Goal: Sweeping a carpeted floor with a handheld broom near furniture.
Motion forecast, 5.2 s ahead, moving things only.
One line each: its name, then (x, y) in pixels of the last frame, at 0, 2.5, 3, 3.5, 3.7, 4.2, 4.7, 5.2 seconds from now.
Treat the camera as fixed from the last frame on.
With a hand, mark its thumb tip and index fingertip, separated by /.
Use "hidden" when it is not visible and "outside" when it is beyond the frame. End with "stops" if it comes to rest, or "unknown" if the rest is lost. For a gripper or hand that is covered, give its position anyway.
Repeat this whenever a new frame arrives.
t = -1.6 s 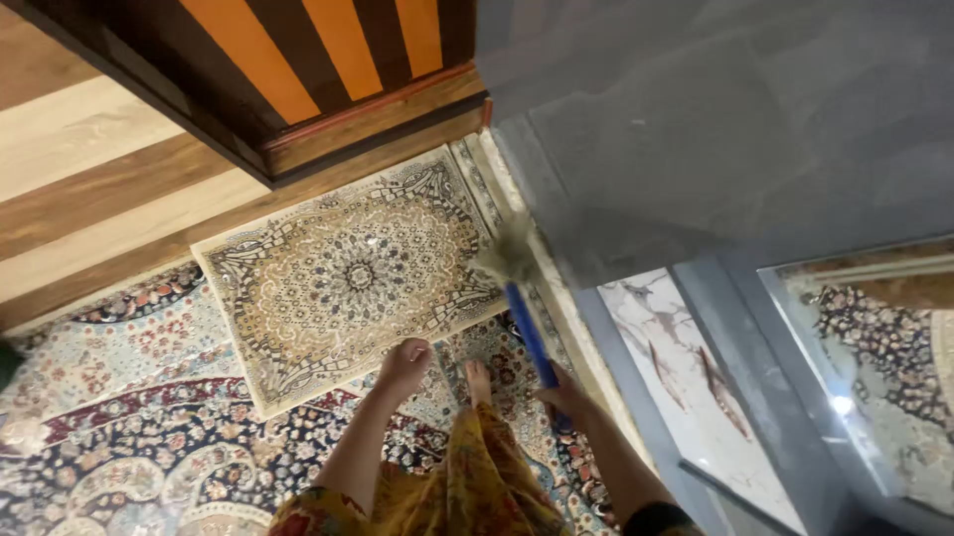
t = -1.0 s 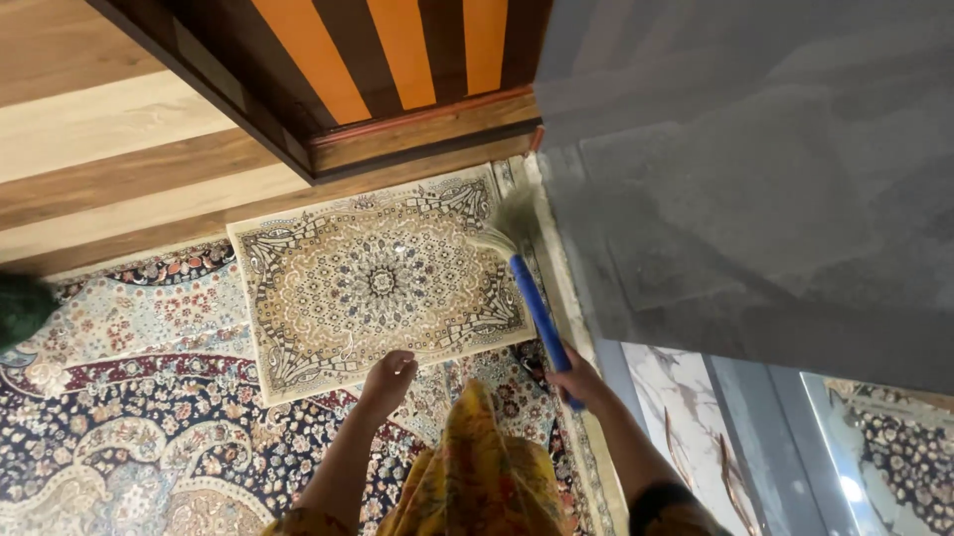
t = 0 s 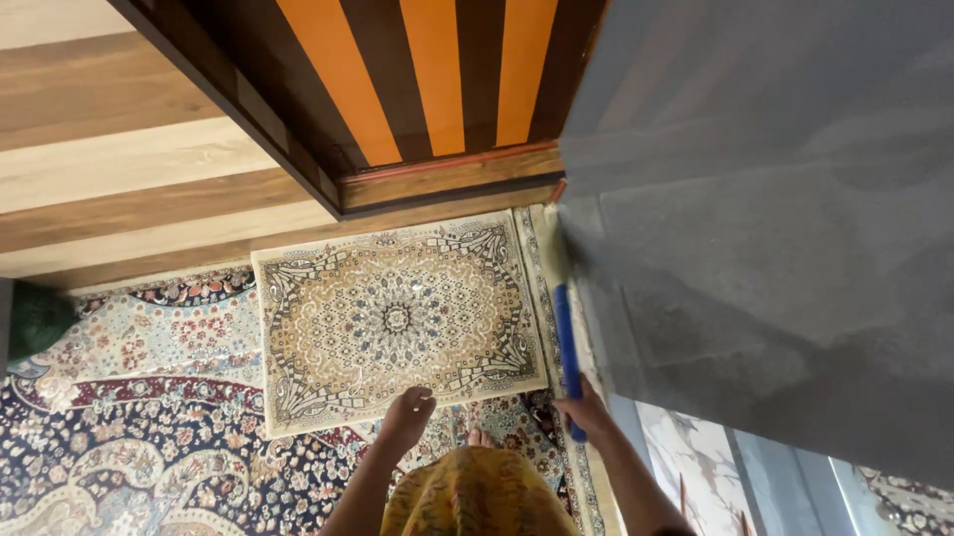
grass broom with blue handle: (563, 316) hidden hidden (361, 319) (375, 317) (355, 404) (360, 401) (347, 405)
small beige patterned mat: (395, 317) (379, 251) (378, 216) (398, 216) (419, 246) stops
right hand: (556, 399)/(576, 367) (511, 239)/(522, 246) (505, 225)/(514, 238) (548, 248)/(558, 245) (532, 363)/(533, 363) (521, 421)/(546, 376) (556, 485)/(541, 442) (454, 469)/(443, 433)

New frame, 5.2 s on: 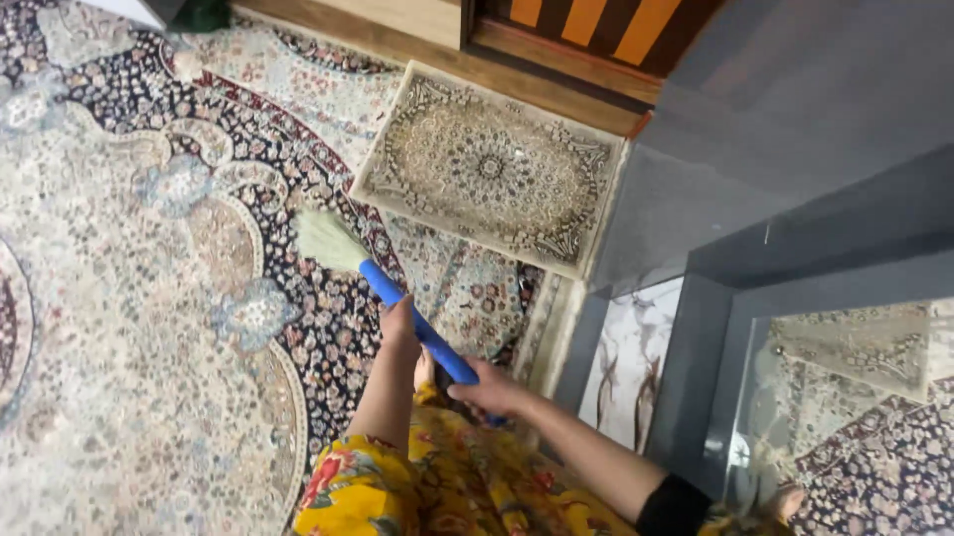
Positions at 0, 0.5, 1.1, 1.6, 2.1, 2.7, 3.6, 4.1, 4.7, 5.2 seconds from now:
grass broom with blue handle: (392, 298) (543, 326) (454, 332) (537, 249) (484, 252) (400, 214) (358, 251) (403, 155) (429, 179) (297, 202)
left hand: (410, 294)/(408, 298) (410, 313)/(403, 318) (480, 291)/(473, 291) (426, 258)/(428, 255) (423, 226)/(426, 227) (425, 186)/(429, 186) (384, 216)/(389, 218) (368, 213)/(375, 216) (332, 207)/(339, 211) (329, 198)/(333, 201)
right hand: (452, 395)/(453, 365) (540, 375)/(546, 380) (507, 390)/(502, 380) (496, 336)/(506, 335) (481, 298)/(482, 304) (450, 278)/(455, 281) (425, 278)/(423, 277) (411, 238)/(424, 230) (435, 227)/(443, 227) (351, 243)/(350, 233)

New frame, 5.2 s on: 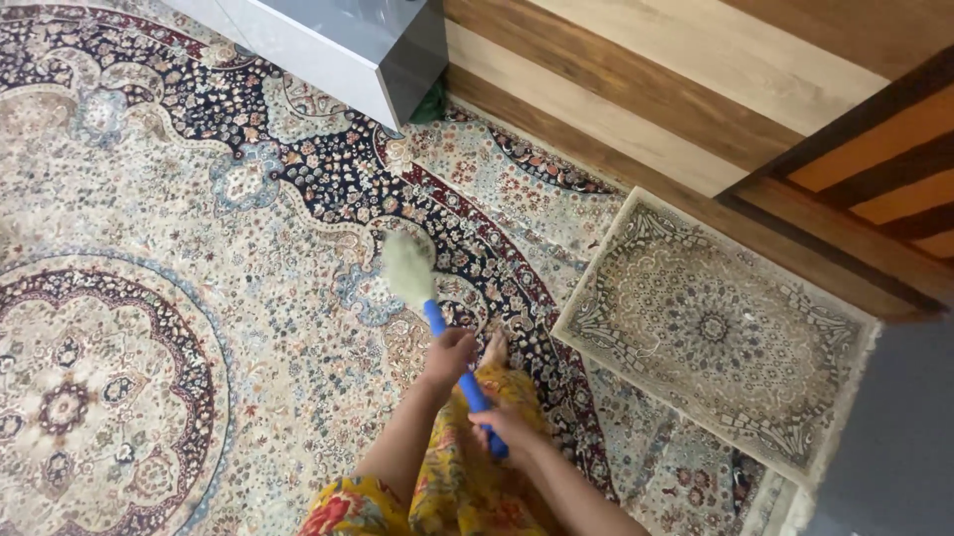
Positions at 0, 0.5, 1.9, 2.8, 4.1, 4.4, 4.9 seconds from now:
grass broom with blue handle: (437, 325) (623, 340) (504, 235) (552, 292) (552, 378) (549, 399) (502, 355)
left hand: (471, 337)/(472, 333) (466, 353)/(469, 349) (457, 256)/(461, 255) (482, 255)/(486, 256) (540, 314)/(534, 318) stops
right hand: (471, 416)/(474, 393) (555, 386)/(558, 394) (485, 298)/(496, 289) (511, 341)/(517, 339) (450, 459)/(476, 455) (479, 436)/(501, 437) (434, 411)/(467, 418)

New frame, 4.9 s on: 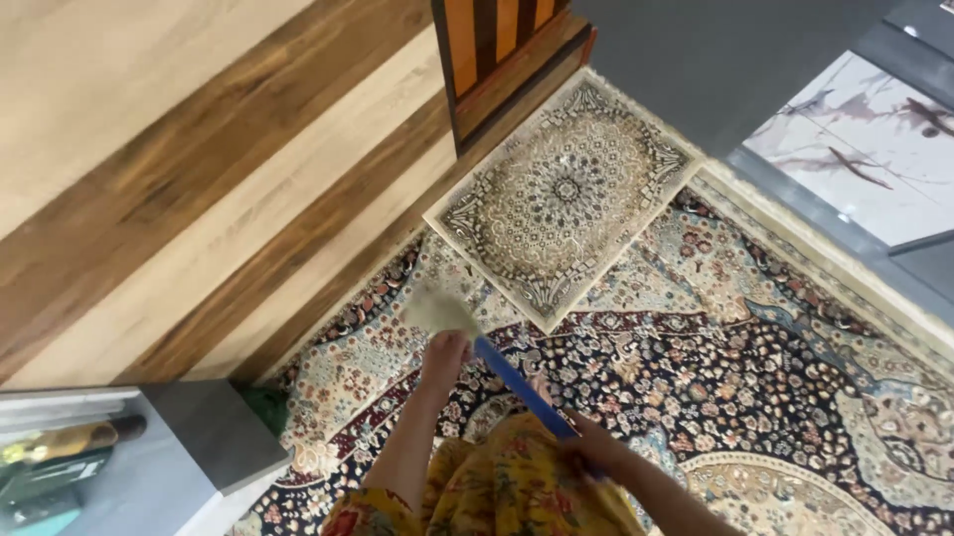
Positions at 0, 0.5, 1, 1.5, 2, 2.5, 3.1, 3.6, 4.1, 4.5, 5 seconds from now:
grass broom with blue handle: (502, 366) (501, 299) (525, 305) (615, 404) outside (444, 439) outside (520, 523) outside (522, 508) outside
left hand: (460, 332)/(464, 335) (444, 315)/(445, 328) (471, 311)/(471, 315) (531, 328)/(529, 328) (430, 325)/(433, 323) (431, 367)/(431, 368) (436, 361)/(444, 359) (479, 437)/(483, 433) (482, 456)/(481, 455) (514, 460)/(514, 457) outside/(581, 535)
right hand: (557, 443)/(564, 405) (551, 436)/(559, 385) (528, 408)/(542, 375) outside/(609, 517) outside outside outside outside outside outside outside

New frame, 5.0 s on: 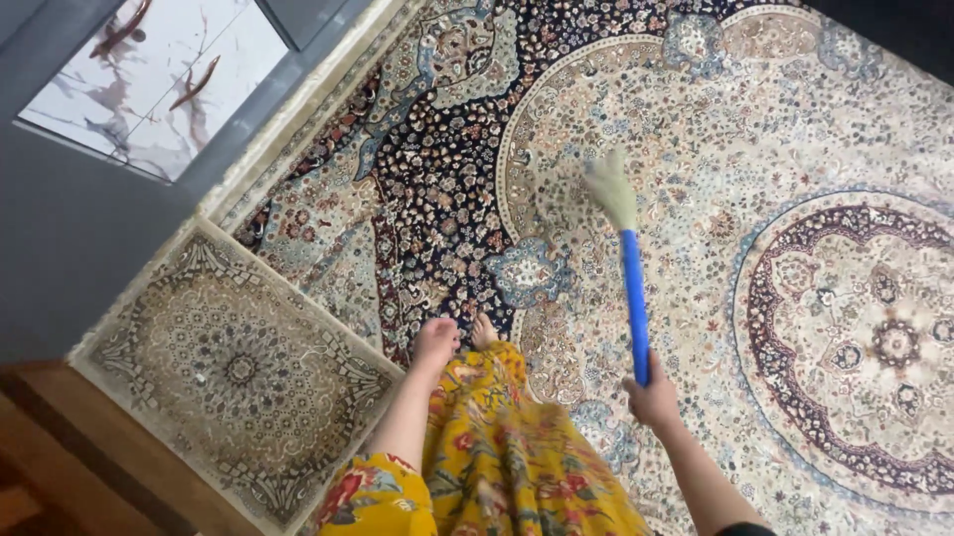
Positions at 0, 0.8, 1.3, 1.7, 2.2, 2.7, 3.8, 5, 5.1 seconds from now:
grass broom with blue handle: (632, 268) (450, 217) (695, 148) (494, 148) outside (511, 78) (475, 11) outside outside
left hand: (455, 327)/(456, 323) (436, 256)/(437, 256) (458, 199)/(458, 201) (466, 145)/(467, 148) (478, 121)/(478, 127) (461, 113)/(460, 122) (426, 5)/(429, 17) outside outside
right hand: (622, 388)/(647, 346) (561, 300)/(547, 262) (660, 191)/(673, 193) (567, 197)/(559, 168) (644, 84)/(649, 44) (576, 121)/(565, 91) (544, 33)/(535, 19) outside outside

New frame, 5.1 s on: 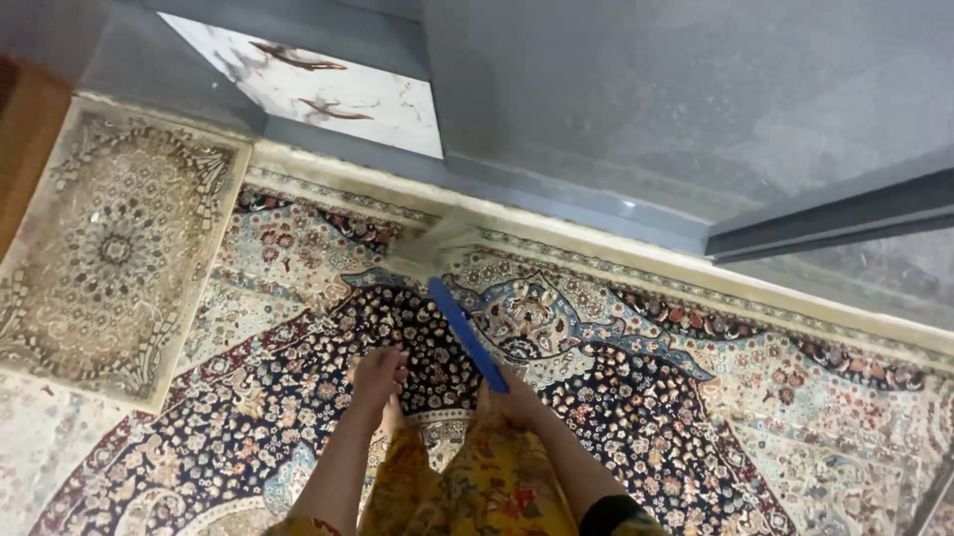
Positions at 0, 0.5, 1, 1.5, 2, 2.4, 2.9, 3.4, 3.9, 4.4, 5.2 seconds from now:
grass broom with blue handle: (449, 305) (517, 273) (283, 234) (204, 164) outside outside outside outside outside outside outside
left hand: (397, 352)/(399, 348) (360, 330)/(367, 331) (208, 311)/(221, 316) (168, 288)/(183, 290) (67, 301)/(77, 304) (15, 396)/(29, 397) outside outside outside outside outside
right hand: (488, 390)/(492, 363) (513, 368)/(525, 353) (357, 310)/(358, 268) (258, 197)/(254, 185) (53, 207)/(70, 223) outside outside outside outside outside outside

